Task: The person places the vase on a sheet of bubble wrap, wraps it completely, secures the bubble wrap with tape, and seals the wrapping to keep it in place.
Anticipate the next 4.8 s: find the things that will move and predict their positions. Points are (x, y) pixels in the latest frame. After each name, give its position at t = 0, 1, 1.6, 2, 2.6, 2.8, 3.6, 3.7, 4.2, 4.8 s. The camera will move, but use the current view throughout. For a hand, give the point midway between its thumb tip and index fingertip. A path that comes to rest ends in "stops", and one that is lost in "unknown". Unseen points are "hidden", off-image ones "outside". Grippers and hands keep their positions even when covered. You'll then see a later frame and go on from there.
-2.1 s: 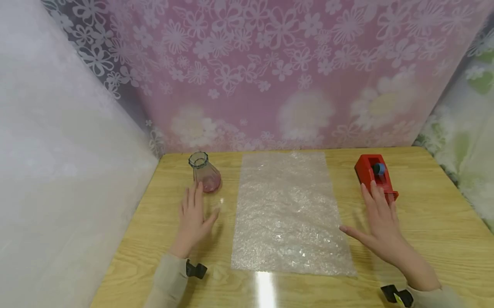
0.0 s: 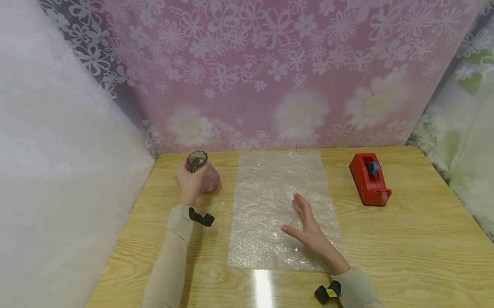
pink and blue glass vase: (204, 174) (236, 180) (268, 205) (280, 216) (289, 219) (293, 224) (290, 234) stops
left hand: (211, 159) (243, 165) (273, 190) (282, 201) (279, 212) (278, 220) (272, 234) (272, 235) (272, 234) (278, 231)
right hand: (295, 208) (295, 209) (294, 213) (291, 217) (304, 219) (308, 221) (302, 230) stops

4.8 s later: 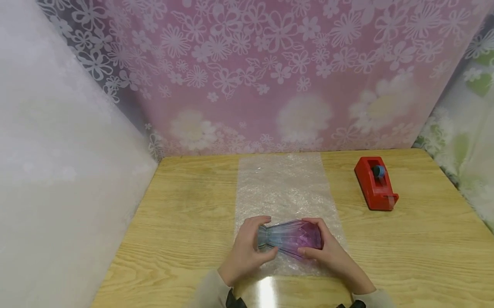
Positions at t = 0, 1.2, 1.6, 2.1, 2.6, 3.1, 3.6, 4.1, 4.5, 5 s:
left hand: (282, 236) (312, 253) (310, 245) (310, 245) (309, 242) (310, 245) (311, 239) stops
right hand: (305, 233) (307, 233) (306, 233) (307, 231) (310, 243) (308, 236) stops

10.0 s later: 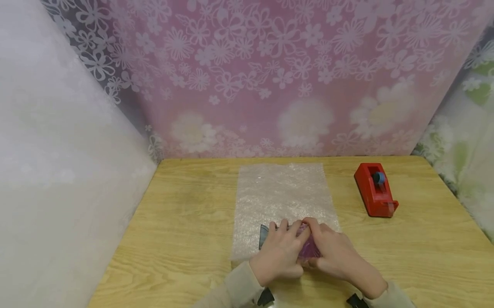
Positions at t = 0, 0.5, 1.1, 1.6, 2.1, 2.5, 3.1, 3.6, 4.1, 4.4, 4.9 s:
left hand: (311, 243) (312, 243) (312, 244) (310, 252) (307, 249) (316, 254) (307, 236) (311, 245) stops
right hand: (308, 240) (308, 240) (307, 242) (307, 248) (307, 243) (311, 240) (309, 237) (309, 237) (311, 235) (314, 237) (314, 261)

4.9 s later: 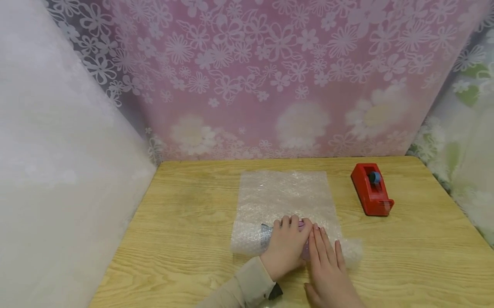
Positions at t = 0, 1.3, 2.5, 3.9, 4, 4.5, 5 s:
left hand: (312, 243) (303, 245) (302, 223) (302, 236) (302, 236) (303, 233) (303, 229)
right hand: (312, 259) (304, 239) (304, 231) (303, 244) (304, 245) (304, 243) (312, 244)

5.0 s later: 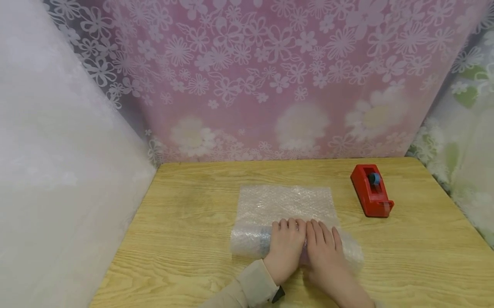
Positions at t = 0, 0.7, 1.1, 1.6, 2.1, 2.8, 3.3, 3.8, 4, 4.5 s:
pink and blue glass vase: (293, 241) (293, 242) (292, 241) (292, 242) (293, 244) (292, 253) (292, 252) stops
bubble wrap sheet: (290, 228) (291, 228) (291, 228) (290, 230) (291, 231) (290, 240) stops
left hand: (303, 230) (302, 226) (302, 225) (302, 231) (302, 240) (304, 253) (302, 252) (301, 249) stops
right hand: (312, 245) (309, 237) (305, 234) (307, 235) (307, 244) (304, 256) (305, 254) (306, 248) (304, 246) (299, 245)

